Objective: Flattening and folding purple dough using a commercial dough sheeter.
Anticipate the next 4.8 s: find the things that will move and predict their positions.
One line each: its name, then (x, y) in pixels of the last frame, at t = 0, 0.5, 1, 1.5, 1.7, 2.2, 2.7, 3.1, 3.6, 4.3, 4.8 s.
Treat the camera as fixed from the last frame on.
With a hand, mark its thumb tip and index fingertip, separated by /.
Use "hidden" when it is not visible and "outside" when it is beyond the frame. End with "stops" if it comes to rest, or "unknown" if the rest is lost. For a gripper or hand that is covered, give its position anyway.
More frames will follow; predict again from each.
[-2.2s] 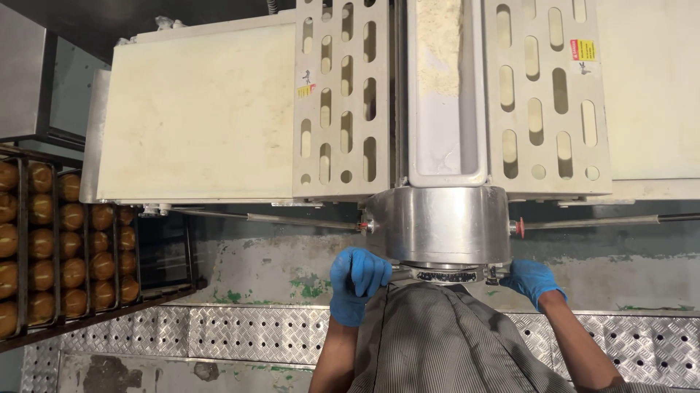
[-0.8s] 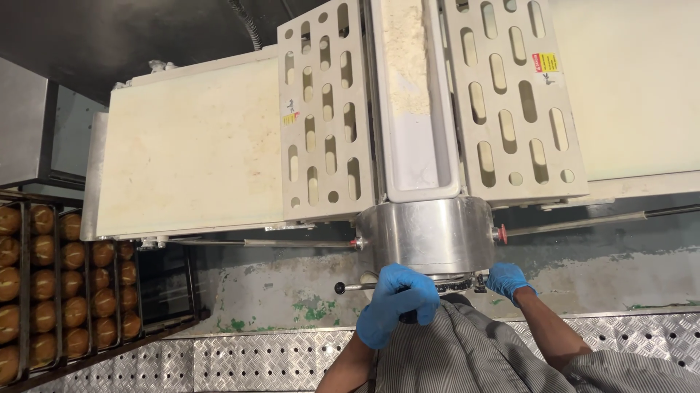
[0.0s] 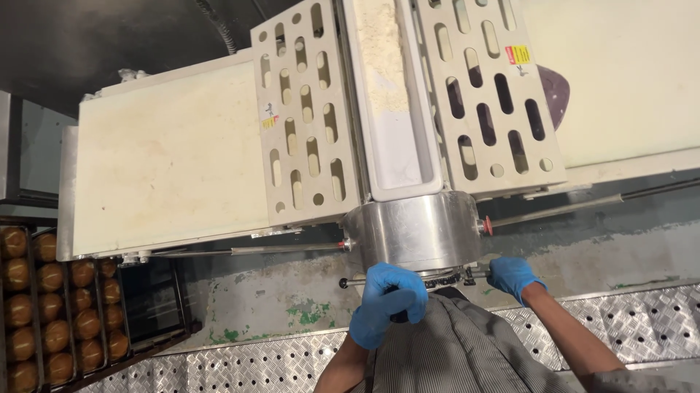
purple dough: (514, 109) (514, 109) (514, 109) (514, 109) (514, 109) (194, 148) (212, 157) (212, 155) (205, 163) (204, 159) (221, 164)
left hand: (413, 292)/(411, 312) (416, 291)/(413, 308) (417, 292)/(415, 311) (380, 258)/(390, 265) (304, 257)/(320, 262) (189, 172)/(169, 162) (229, 139)/(214, 120) (213, 144)/(197, 126) (182, 214)/(174, 198) (155, 170)/(156, 158) (218, 124)/(212, 100)
right hand: (491, 273)/(497, 271) (490, 277)/(499, 274) (493, 280)/(502, 276) (502, 276)/(509, 271) (496, 274)/(497, 266) (502, 261)/(510, 248) (394, 183)/(402, 175) (296, 136)/(304, 130) (220, 135)/(228, 124) (207, 177)/(208, 150) (213, 151)/(226, 131)

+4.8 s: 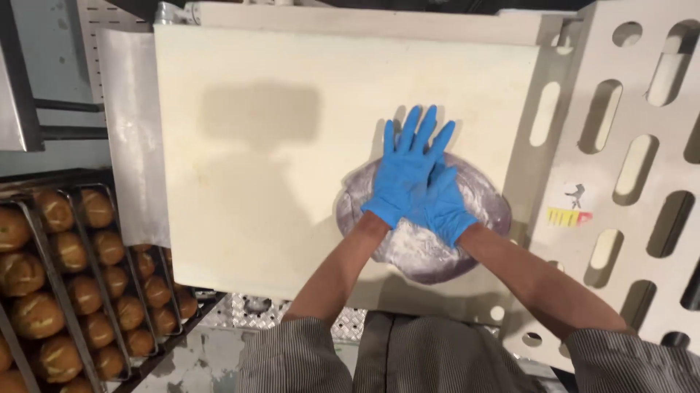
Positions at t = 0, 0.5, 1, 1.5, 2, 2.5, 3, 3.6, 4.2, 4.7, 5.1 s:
purple dough: (424, 218) (426, 224) (430, 235) (435, 242) (437, 253) (480, 310) outside stops
steel direction control bar with ball ends: hidden hidden hidden hidden hidden hidden outside outside (629, 390) (590, 383) (597, 373)
left hand: (454, 169)/(454, 121) (419, 196)/(409, 159) (408, 206)/(395, 172) (355, 203)/(333, 181) (360, 213)/(339, 189) (391, 203)/(374, 201) outside outside outside outside outside
right hand: (401, 181)/(421, 145) (421, 194)/(435, 155) (438, 216)/(468, 184) (386, 272)/(396, 230) (371, 259)/(373, 223) (489, 232)/(492, 209) outside (644, 362)/(657, 356) (635, 368)/(653, 355) (648, 369)/(650, 360) (644, 363)/(651, 356)

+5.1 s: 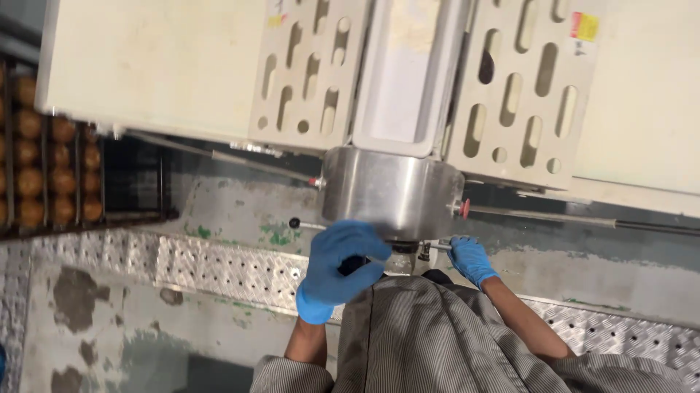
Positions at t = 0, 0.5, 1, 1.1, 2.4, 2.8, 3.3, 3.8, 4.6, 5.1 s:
thickness lever with large black knob: (352, 265) (341, 257) (348, 256) (351, 258) (374, 249) (455, 272) (449, 268) (439, 267) stops
steel direction control bar with ball ends: (388, 236) (374, 237) (388, 238) (392, 240) (376, 237) (375, 239) (374, 236) (371, 236) (370, 236) (379, 234)
left hand: (377, 265)/(381, 251) (368, 274)/(366, 275) (372, 265)/(368, 269) (375, 269)/(370, 274) (390, 251)/(388, 266) (474, 279)/(446, 286) (470, 276)/(451, 278) (466, 273)/(448, 274) (456, 269)/(464, 274) (464, 272)/(452, 276)
right hand: (450, 250)/(457, 244) (450, 252)/(451, 248) (460, 258)/(466, 260) (459, 259)/(468, 260) (459, 253)/(466, 251) (450, 247)/(457, 247) (453, 255)/(460, 256) (441, 251)/(447, 254) (441, 248)/(448, 250) (451, 256)/(458, 257)

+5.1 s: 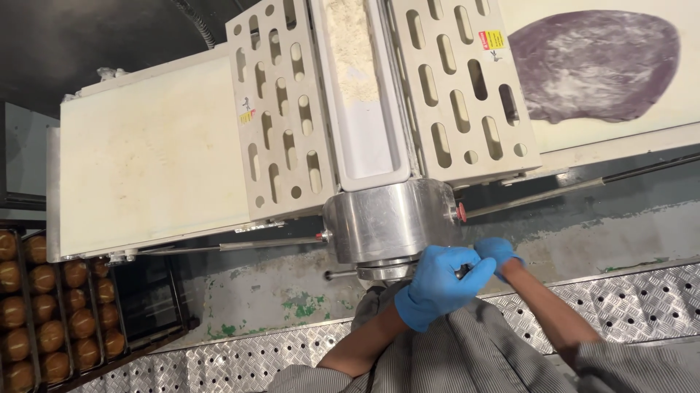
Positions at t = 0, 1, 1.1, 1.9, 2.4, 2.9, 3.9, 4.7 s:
thickness lever with large black knob: (462, 271) (465, 270) (466, 270) (467, 268) (470, 266) (478, 260) (472, 264) (469, 264)
left hand: (488, 266)/(479, 274) (492, 263)/(492, 265) (493, 264)/(489, 267) (492, 263)/(489, 266) (495, 260)/(484, 271) (500, 258)/(482, 273) (498, 255)/(484, 269) (493, 256)/(477, 266)
right hand: (474, 264)/(481, 263) (478, 269)/(483, 267) (480, 270)/(484, 268) (502, 276)/(504, 274) (496, 270)/(498, 269) (487, 264)/(487, 263) (502, 281)/(502, 280) (516, 283)/(515, 283)

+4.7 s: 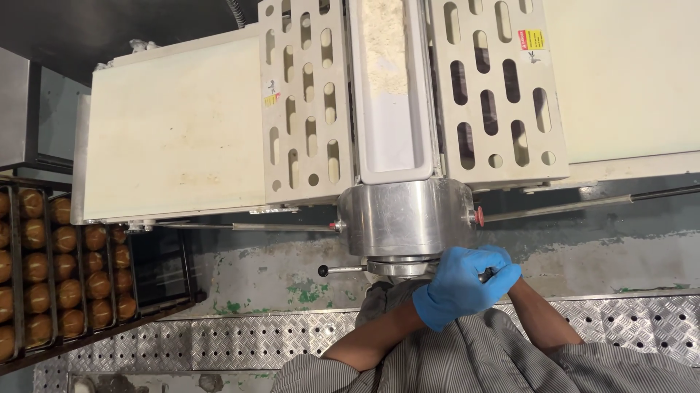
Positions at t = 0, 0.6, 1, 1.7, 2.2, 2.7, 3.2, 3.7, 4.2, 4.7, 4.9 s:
thickness lever with large black knob: (486, 274) (484, 273) (487, 273) (492, 272) (491, 274) (494, 276) (495, 275) (523, 267) (519, 267) (511, 270) (511, 270)
steel direction control bar with ball ends: (401, 266) (402, 265) (410, 264) (411, 265) (413, 264) (417, 263) (411, 264) (404, 264) stops
left hand: (512, 269)/(494, 277) (511, 269)/(494, 278) (512, 267)/(504, 272) (516, 269)/(508, 280) (516, 272)/(509, 280) (519, 272)/(503, 283) (516, 273)/(499, 286) (543, 260)/(525, 274) (543, 262)/(521, 275) stops
right hand: (527, 296)/(526, 296) (530, 295)/(529, 295) (528, 293)/(528, 294) (523, 288)/(524, 288) (500, 264)/(500, 265) (508, 260)/(510, 263) (498, 258)/(500, 260) (500, 280)/(502, 280) (508, 296)/(510, 293) (532, 291)/(534, 285) (536, 286)/(536, 278)

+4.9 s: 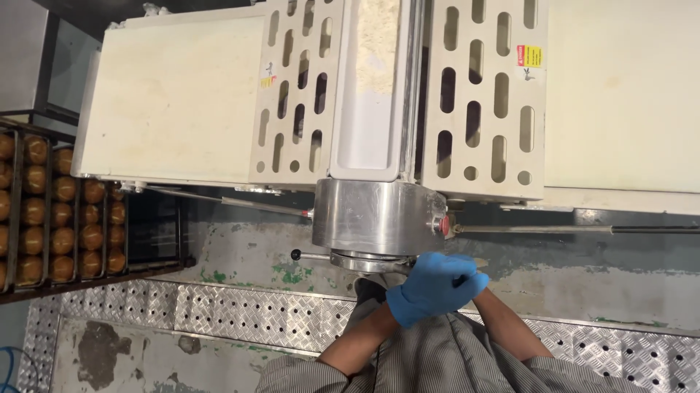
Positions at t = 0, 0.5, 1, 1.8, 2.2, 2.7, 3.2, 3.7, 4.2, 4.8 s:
purple dough: (446, 96) (446, 96) (446, 96) (446, 96) (446, 96) (446, 96) (446, 96) outside outside outside
thickness lever with large black knob: (457, 281) (460, 276) (457, 279) (449, 280) (433, 279) (433, 279) hidden hidden hidden hidden
steel direction control bar with ball ends: (374, 262) (375, 257) (373, 260) (374, 260) (390, 267) (390, 267) hidden hidden hidden hidden
slotted beige safety guard: (486, 96) (486, 96) (486, 96) (486, 96) (486, 96) (512, 47) (384, 50) (410, 15) stops
left hand: (482, 276)/(461, 282) (481, 276)/(461, 282) (476, 276)/(466, 281) (476, 287)/(470, 288) (615, 255)/(624, 245) (588, 166)/(551, 160) (374, 131)/(355, 78) (542, 96)/(493, 84) (561, 75)/(548, 73) (638, 61)/(623, 70)
right hand: (499, 300)/(501, 293) (486, 300)/(489, 290) (475, 312)/(479, 298) (424, 276)/(431, 262) (558, 262)/(569, 243) (696, 211)/(688, 207) (539, 109)/(573, 77) (605, 127)/(623, 95) (673, 94)/outside (695, 85)/(695, 68)

